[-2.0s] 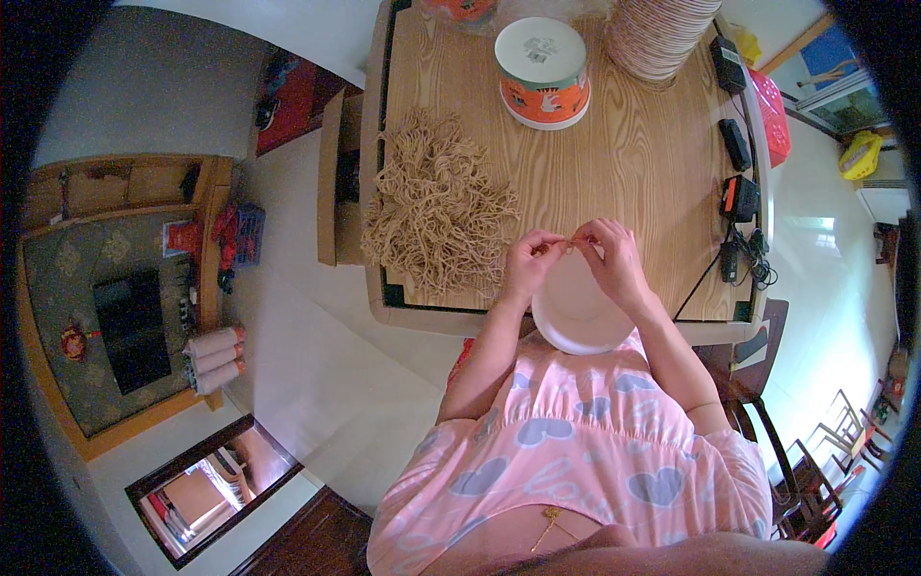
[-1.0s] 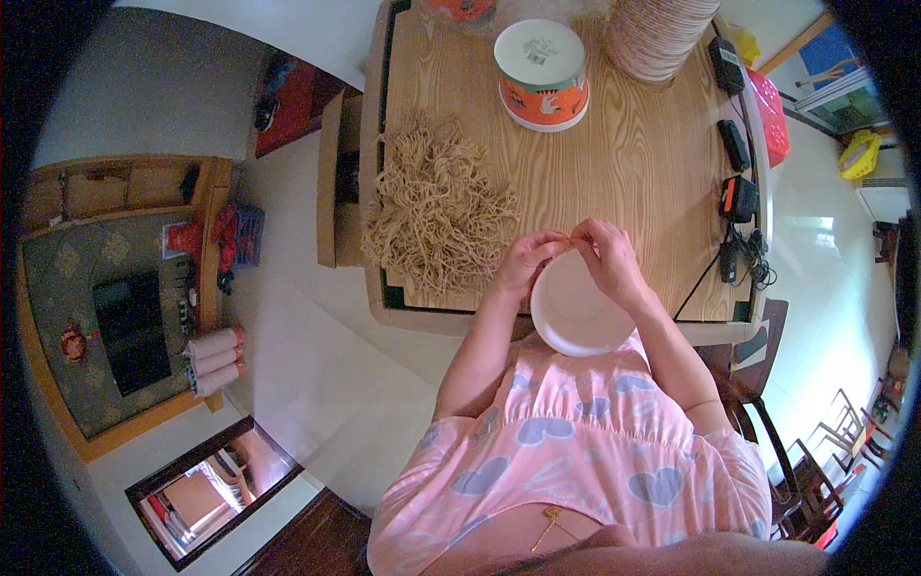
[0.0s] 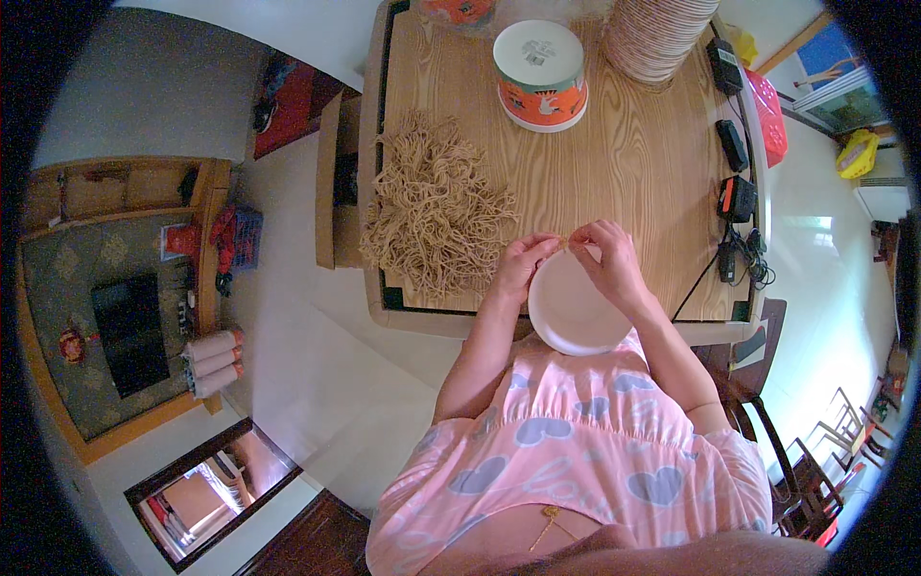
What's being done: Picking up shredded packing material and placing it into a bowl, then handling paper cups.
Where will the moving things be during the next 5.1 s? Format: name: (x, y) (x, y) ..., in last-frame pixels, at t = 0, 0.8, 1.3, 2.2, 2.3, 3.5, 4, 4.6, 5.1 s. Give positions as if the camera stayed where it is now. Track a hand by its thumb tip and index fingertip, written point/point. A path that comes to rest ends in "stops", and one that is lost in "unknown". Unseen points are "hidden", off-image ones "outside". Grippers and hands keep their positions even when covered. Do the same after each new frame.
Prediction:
right hand: (578, 245)/(581, 241) (578, 244)/(578, 237) (565, 250)/(565, 240) (568, 244)/(572, 241) (568, 244)/(572, 241) (566, 252)/(570, 245) (565, 231)/(562, 226) (562, 246)/(566, 242) (570, 236)/(572, 234)

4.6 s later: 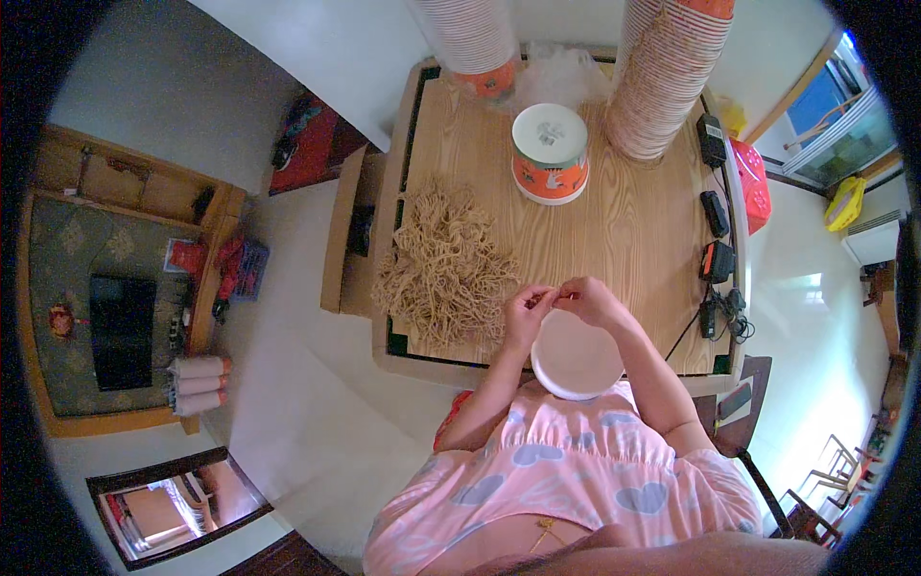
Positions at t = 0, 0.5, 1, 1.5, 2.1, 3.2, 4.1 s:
short piece of tan twine: (555, 297) (557, 296) (555, 296) (564, 289) (556, 283) (549, 279) (546, 289)
left hand: (553, 293)/(552, 290) (546, 291)/(546, 292) (546, 291)/(546, 291) (560, 298)/(559, 294) (555, 291)/(551, 289) (540, 291)/(540, 280) (544, 277)/(542, 278)
right hand: (558, 304)/(561, 301) (565, 295)/(567, 294) (565, 295)/(567, 294) (566, 279)/(568, 280) (560, 280)/(560, 281) (555, 274)/(560, 275) (547, 321)/(545, 309)

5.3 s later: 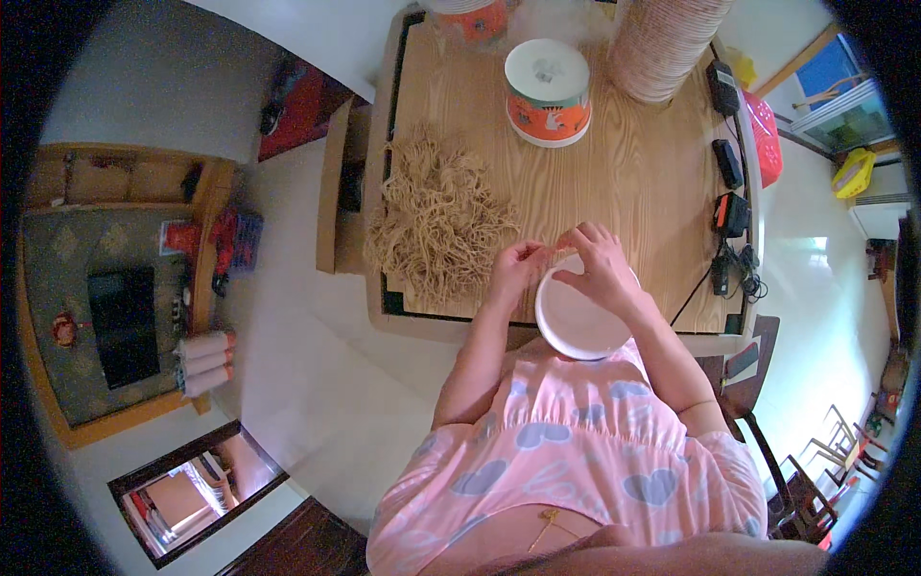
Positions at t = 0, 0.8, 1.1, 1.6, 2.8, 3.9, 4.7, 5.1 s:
right hand: (564, 264)/(570, 250) (566, 264)/(567, 255) (570, 255)/(566, 251) (561, 254)/(560, 246) (556, 249)/(561, 245) (566, 241)/(570, 237) stops

